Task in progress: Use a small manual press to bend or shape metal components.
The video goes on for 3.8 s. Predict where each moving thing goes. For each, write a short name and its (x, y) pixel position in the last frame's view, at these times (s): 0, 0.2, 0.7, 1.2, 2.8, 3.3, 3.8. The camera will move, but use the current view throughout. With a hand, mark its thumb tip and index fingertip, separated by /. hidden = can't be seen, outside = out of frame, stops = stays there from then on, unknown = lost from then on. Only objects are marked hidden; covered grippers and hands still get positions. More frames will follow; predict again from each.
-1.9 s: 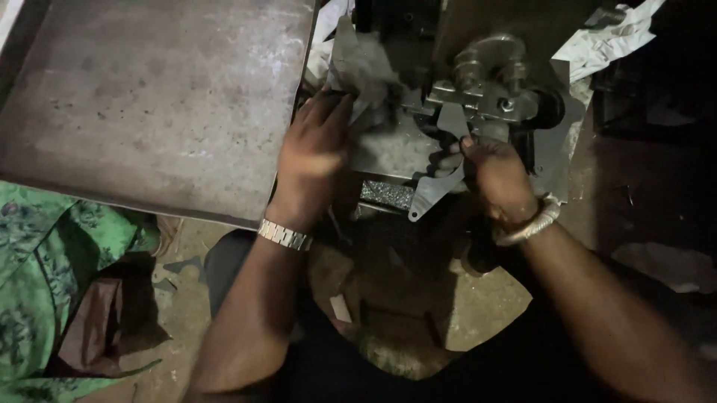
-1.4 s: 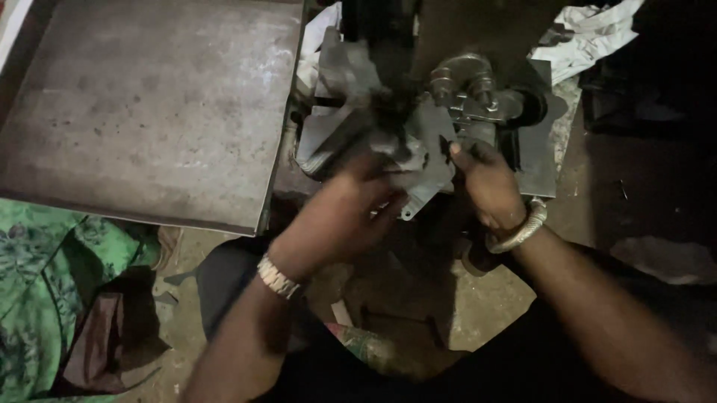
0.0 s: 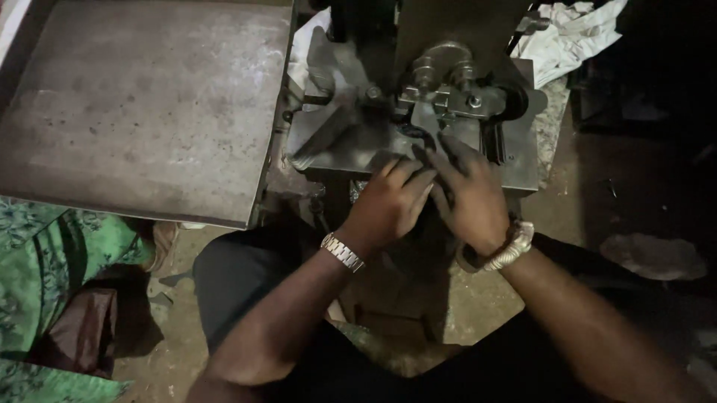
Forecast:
flat curved metal plate: (431, 140) (430, 191) (434, 158) (436, 163) hidden hidden hidden
flat curved metal plate: (350, 92) (350, 92) (344, 82) (420, 142) hidden hidden hidden
left hand: (428, 196)/(431, 174) (423, 201)/(410, 148) (333, 142)/(324, 96) (393, 195)/(403, 172) unknown
right hand: (442, 191)/(437, 152) (451, 201)/(446, 179) (446, 133)/(436, 146) (444, 135)/(437, 149) unknown

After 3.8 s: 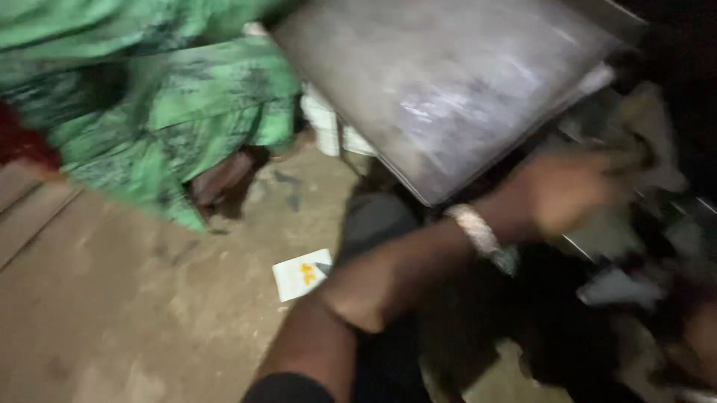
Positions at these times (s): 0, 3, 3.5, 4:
flat curved metal plate: hidden hidden (667, 304) outside
rusty curved metal plate: (659, 151) hidden outside outside
left hand: (596, 208)/(612, 198) (584, 210)/(601, 193) (634, 306)/(678, 298) (660, 316)/(692, 296)

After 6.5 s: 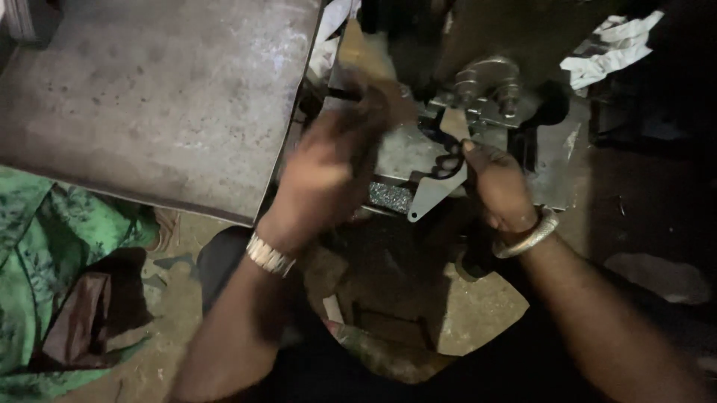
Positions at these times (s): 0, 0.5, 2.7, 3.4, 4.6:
rusty curved metal plate: (456, 171) (569, 167) hidden hidden hidden
rusty curved metal plate: (387, 95) (465, 152) (443, 198) (522, 199) hidden
rusty curved metal plate: hidden (367, 88) (367, 88) (468, 173) (463, 171)
left hand: (366, 155)/(379, 113) (437, 202)/(452, 171) (383, 151)/(385, 132) (446, 217)/(464, 182) (454, 221)/(464, 191)
right hand: (470, 141)/(457, 162) (584, 154)/(578, 158) (449, 226)/(441, 167) (547, 201)/(552, 193) (472, 210)/(467, 173)

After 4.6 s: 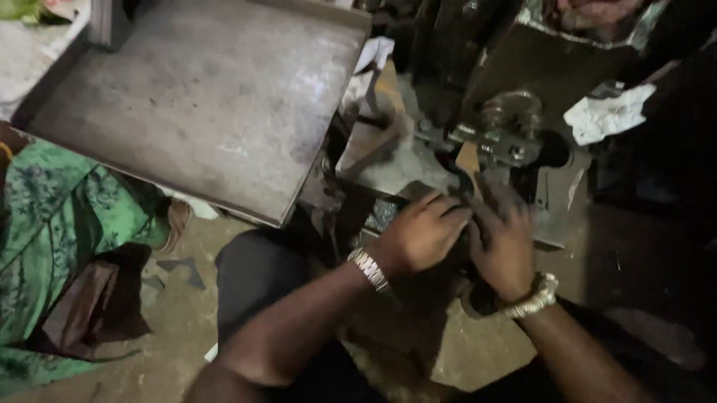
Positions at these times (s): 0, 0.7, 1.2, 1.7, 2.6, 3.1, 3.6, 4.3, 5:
rusty curved metal plate: (473, 179) (485, 197) (474, 200) (465, 202) (483, 196) (576, 158) (561, 147) stops
rusty curved metal plate: (395, 121) (395, 121) hidden hidden (472, 171) (479, 165) (478, 165) (468, 191) (464, 178)
left hand: (459, 229)/(471, 202) (307, 77)/outside (397, 143)/(400, 132) (385, 139)/(395, 113) (439, 205)/(463, 180) (454, 206)/(468, 184) (460, 205)/(469, 180) (384, 129)/(386, 101) (381, 134)/(391, 100)
right hand: (476, 222)/(475, 186) (512, 182)/(513, 191) unknown

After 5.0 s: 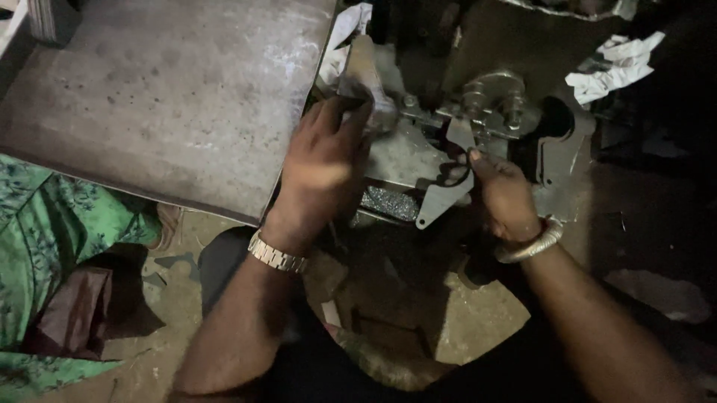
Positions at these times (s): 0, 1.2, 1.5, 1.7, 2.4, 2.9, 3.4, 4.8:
rusty curved metal plate: (462, 179) (610, 172) (577, 144) (561, 151) (567, 161) (567, 161) (567, 161) hidden
rusty curved metal plate: (375, 101) (473, 162) (469, 159) (469, 161) (467, 171) (464, 179) (465, 178) (564, 164)
flat curved metal plate: hidden (380, 106) (380, 106) (380, 106) (380, 106) (375, 96) (407, 121) (469, 167)
left hand: (363, 144)/(371, 105) (450, 212)/(466, 185) (445, 211)/(462, 183) (442, 212)/(463, 179) (458, 218)/(466, 192) (355, 139)/(362, 109) (383, 175)/(412, 142) (452, 215)/(463, 187)
right hand: (475, 152)/(459, 172) (637, 159)/(632, 160) (598, 119)/(608, 122) (578, 118)/(600, 116) (471, 209)/(470, 174) (478, 154)/(472, 176) (477, 149)/(463, 172) (484, 205)/(482, 174)

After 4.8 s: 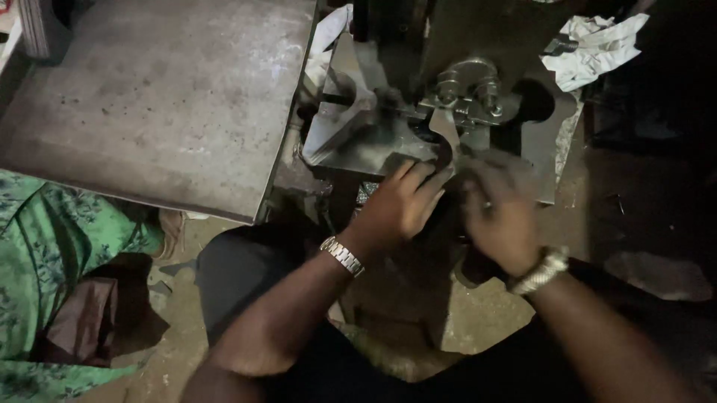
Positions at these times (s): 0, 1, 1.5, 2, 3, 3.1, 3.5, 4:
flat curved metal plate: (453, 151) (448, 162) (458, 177) (558, 138) (546, 147) stops
flat curved metal plate: (362, 101) (362, 101) (438, 159) (447, 146) (440, 204) (449, 201) (444, 162) (452, 165)
flat curved metal plate: hidden hidden (361, 99) (361, 99) (361, 99) (361, 99) (358, 93) (409, 138)
left hand: (440, 199)/(448, 171) (337, 135)/(341, 100) (402, 196)/(420, 171) (433, 196)/(438, 170) (429, 223)/(434, 169) (392, 173)/(383, 129) (340, 136)/(341, 106) (380, 173)/(393, 146)
right hand: (471, 187)/(466, 158) (462, 135)/(448, 153) (473, 153)/(466, 165) (585, 121)/(584, 118) (467, 214)/(461, 194) (457, 201)/(457, 199) (458, 143)/(450, 161) (464, 146)/(454, 160)

